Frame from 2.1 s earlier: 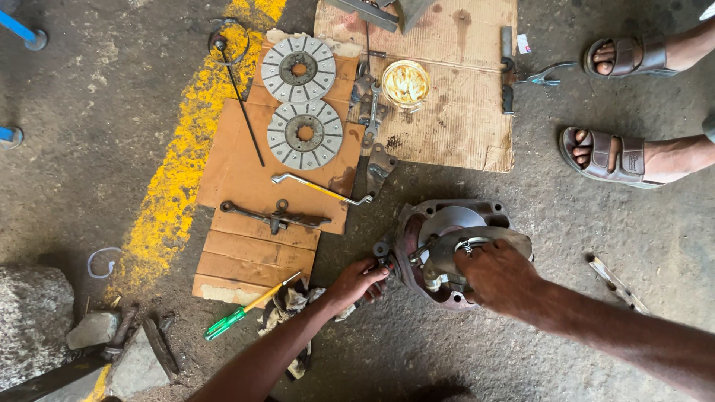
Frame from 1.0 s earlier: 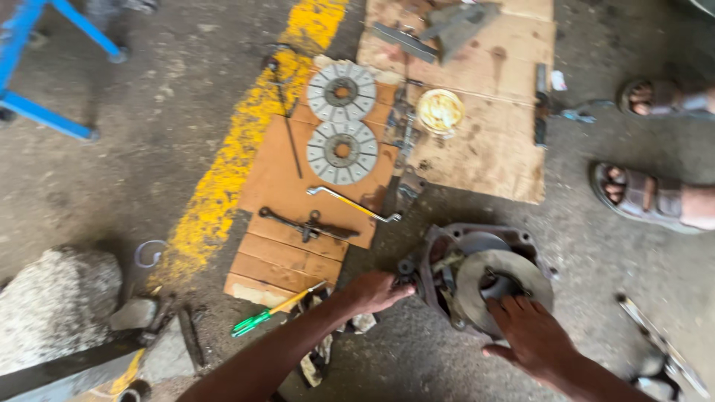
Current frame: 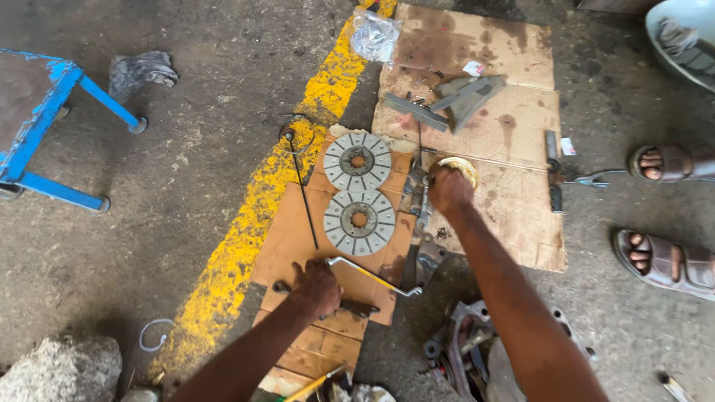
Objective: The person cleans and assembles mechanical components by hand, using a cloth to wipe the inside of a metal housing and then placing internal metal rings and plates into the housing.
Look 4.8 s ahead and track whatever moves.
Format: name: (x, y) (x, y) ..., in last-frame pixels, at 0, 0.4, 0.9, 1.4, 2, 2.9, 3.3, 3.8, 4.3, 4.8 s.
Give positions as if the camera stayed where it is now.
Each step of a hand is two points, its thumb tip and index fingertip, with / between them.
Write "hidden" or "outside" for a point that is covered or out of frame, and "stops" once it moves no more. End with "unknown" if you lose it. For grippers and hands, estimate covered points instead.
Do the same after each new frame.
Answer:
round steel actuator plate assembly: (505, 374) (505, 374) (505, 374) (505, 374) (505, 374) (560, 367) (563, 363) (569, 367) (564, 365) (563, 364)
dirty black-and-white rag: (355, 392) (355, 392) (355, 392) outside outside (363, 375) stops
left hand: (338, 291)/(324, 272) (332, 290)/(324, 258) (343, 301)/(338, 291) outside/(383, 390) outside/(426, 365) outside/(600, 379) outside/(605, 380) outside/(602, 371) outside/(591, 364) outside/(586, 360)
right hand: (435, 177)/(436, 172) (429, 157)/(431, 147) (409, 303)/(405, 296) (385, 399)/outside outside outside outside/(555, 401) (518, 399)/(522, 395) (507, 390)/(522, 393) (504, 385)/(515, 390)

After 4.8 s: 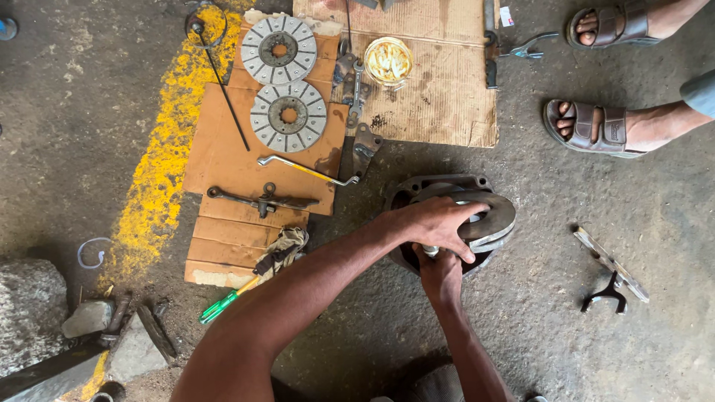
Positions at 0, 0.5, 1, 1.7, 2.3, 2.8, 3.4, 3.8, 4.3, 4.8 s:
left hand: (470, 265)/(482, 207) (471, 262)/(481, 206) (472, 261)/(469, 210) (412, 246)/(409, 233) (412, 249)/(408, 239) (408, 249)/(414, 230) (407, 245)/(410, 237) (414, 253)/(411, 233) (499, 283)/(493, 221) (476, 279)/(480, 227)
right hand: (415, 244)/(427, 249) (422, 245)/(428, 241) (428, 244)/(428, 240) (426, 248)/(423, 243) (425, 249)/(421, 245) (423, 251)/(424, 240) (426, 257)/(425, 248) (421, 257)/(424, 242) (428, 250)/(434, 232) (431, 247)/(437, 228)

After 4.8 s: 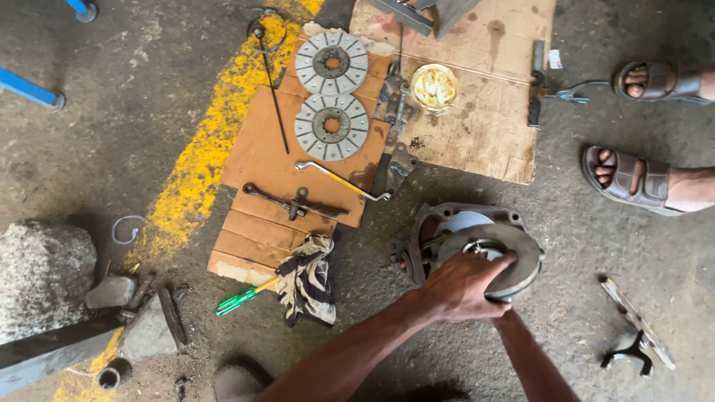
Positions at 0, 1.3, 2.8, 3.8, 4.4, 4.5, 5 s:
round steel actuator plate assembly: (492, 259) (482, 258) (498, 247) (488, 238) stops
left hand: (503, 309)/(513, 259) (490, 306)/(494, 249) (517, 281)/(513, 231) (491, 248)/(498, 209) (502, 258)/(491, 248) (503, 258)/(491, 247) (497, 268)/(491, 248)
right hand: (455, 270)/(463, 253) (464, 272)/(470, 256) (459, 279)/(462, 263) (449, 277)/(450, 265) (455, 289)/(454, 293) (454, 287)/(453, 286) (448, 276)/(444, 284)

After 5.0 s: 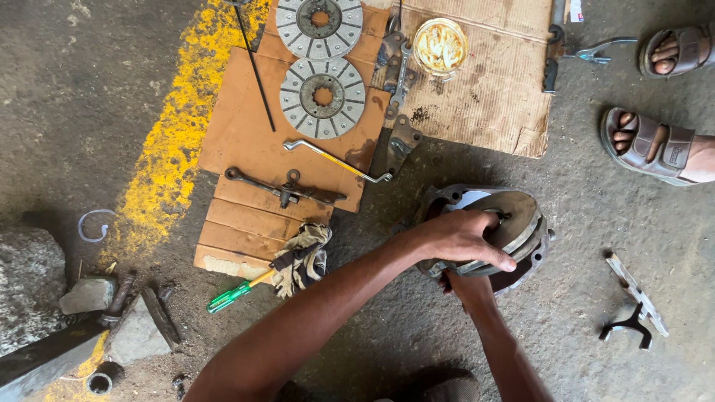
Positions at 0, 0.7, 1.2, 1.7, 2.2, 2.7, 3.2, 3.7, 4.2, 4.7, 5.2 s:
round steel actuator plate assembly: (492, 230) (498, 235) (496, 239) (495, 244) (487, 247) (480, 242) (483, 245) (489, 243) (489, 250) stops
left hand: (511, 272)/(499, 242) (520, 273)/(491, 254) (511, 285)/(486, 256) (517, 289)/(500, 249) (432, 232)/(435, 217) (421, 219)/(421, 213) (423, 225)/(424, 219) (419, 232)/(426, 227) (402, 226)/(421, 218) (373, 265)/(432, 231) (395, 255)/(431, 228)
right hand: (446, 260)/(441, 268) (450, 256)/(446, 261) (457, 249)/(447, 254) (477, 240)/(454, 238) (463, 251)/(453, 243) (457, 250)/(445, 246) (460, 253)/(448, 246) (462, 250)/(451, 246) (474, 251)/(458, 246) stops

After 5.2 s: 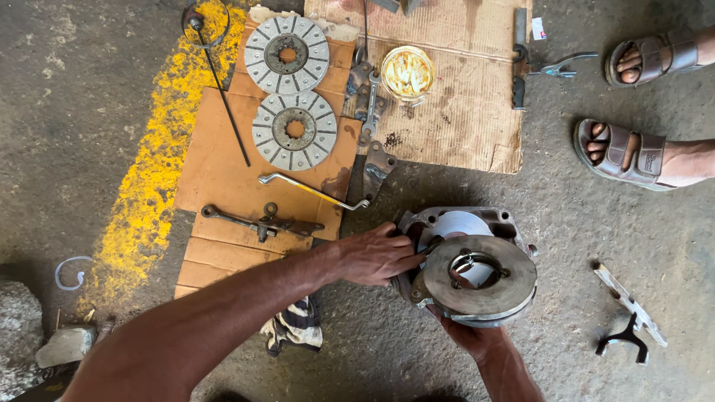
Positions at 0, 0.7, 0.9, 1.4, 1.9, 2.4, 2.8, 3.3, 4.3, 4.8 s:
left hand: (385, 288)/(418, 258) (382, 300)/(405, 261) (387, 307)/(380, 269) (396, 296)/(393, 266) (399, 291)/(401, 270) (419, 254)/(413, 255) (422, 259)/(414, 258) (428, 252)/(417, 250) (420, 250)/(416, 245) (378, 284)/(417, 266)

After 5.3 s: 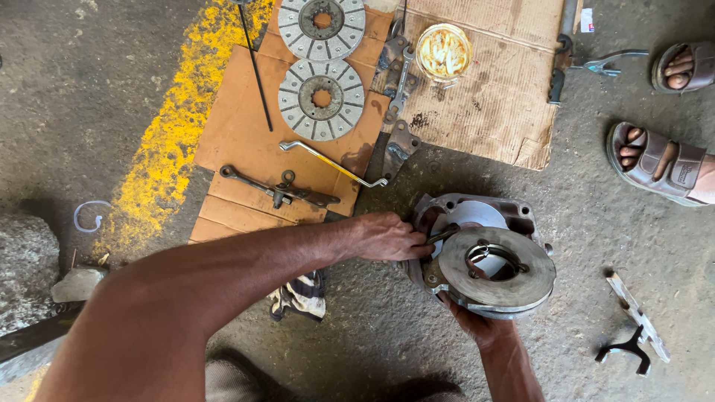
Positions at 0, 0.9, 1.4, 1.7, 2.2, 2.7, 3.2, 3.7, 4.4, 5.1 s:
left hand: (406, 245)/(432, 241) (400, 251)/(435, 241) (399, 252)/(427, 236) (390, 259)/(412, 236) (399, 243)/(411, 235) (388, 250)/(417, 237) (408, 251)/(408, 246) (419, 251)/(418, 244) stops

